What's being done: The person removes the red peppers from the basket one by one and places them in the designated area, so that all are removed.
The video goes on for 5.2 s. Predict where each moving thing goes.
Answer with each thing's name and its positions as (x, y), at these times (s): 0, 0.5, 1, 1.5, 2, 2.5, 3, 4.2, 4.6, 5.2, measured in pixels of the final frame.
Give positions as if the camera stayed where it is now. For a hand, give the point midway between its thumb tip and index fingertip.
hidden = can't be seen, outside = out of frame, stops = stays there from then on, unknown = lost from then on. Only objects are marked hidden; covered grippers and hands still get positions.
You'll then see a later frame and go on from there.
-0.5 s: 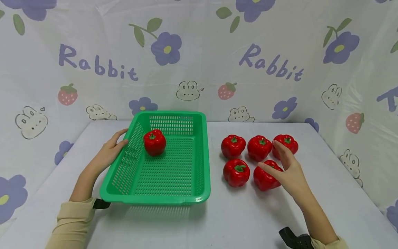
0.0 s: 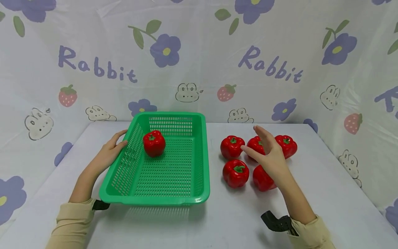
right hand: (249, 136) (231, 122) (213, 115) (200, 108) (190, 102) (182, 102) (174, 110) (163, 132) (161, 136) (161, 137)

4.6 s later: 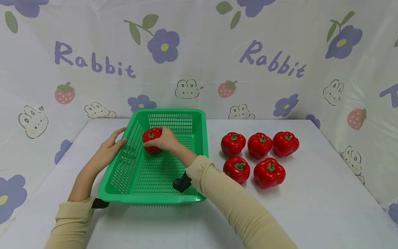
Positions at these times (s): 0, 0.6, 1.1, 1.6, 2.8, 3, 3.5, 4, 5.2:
red bell pepper: (153, 141) (153, 141) (152, 137) (150, 133) (171, 122) (184, 121) (215, 127) (259, 138) (301, 167)
right hand: (160, 134) (161, 134) (160, 130) (159, 127) (179, 118) (191, 119) (221, 123) (262, 133) (301, 158)

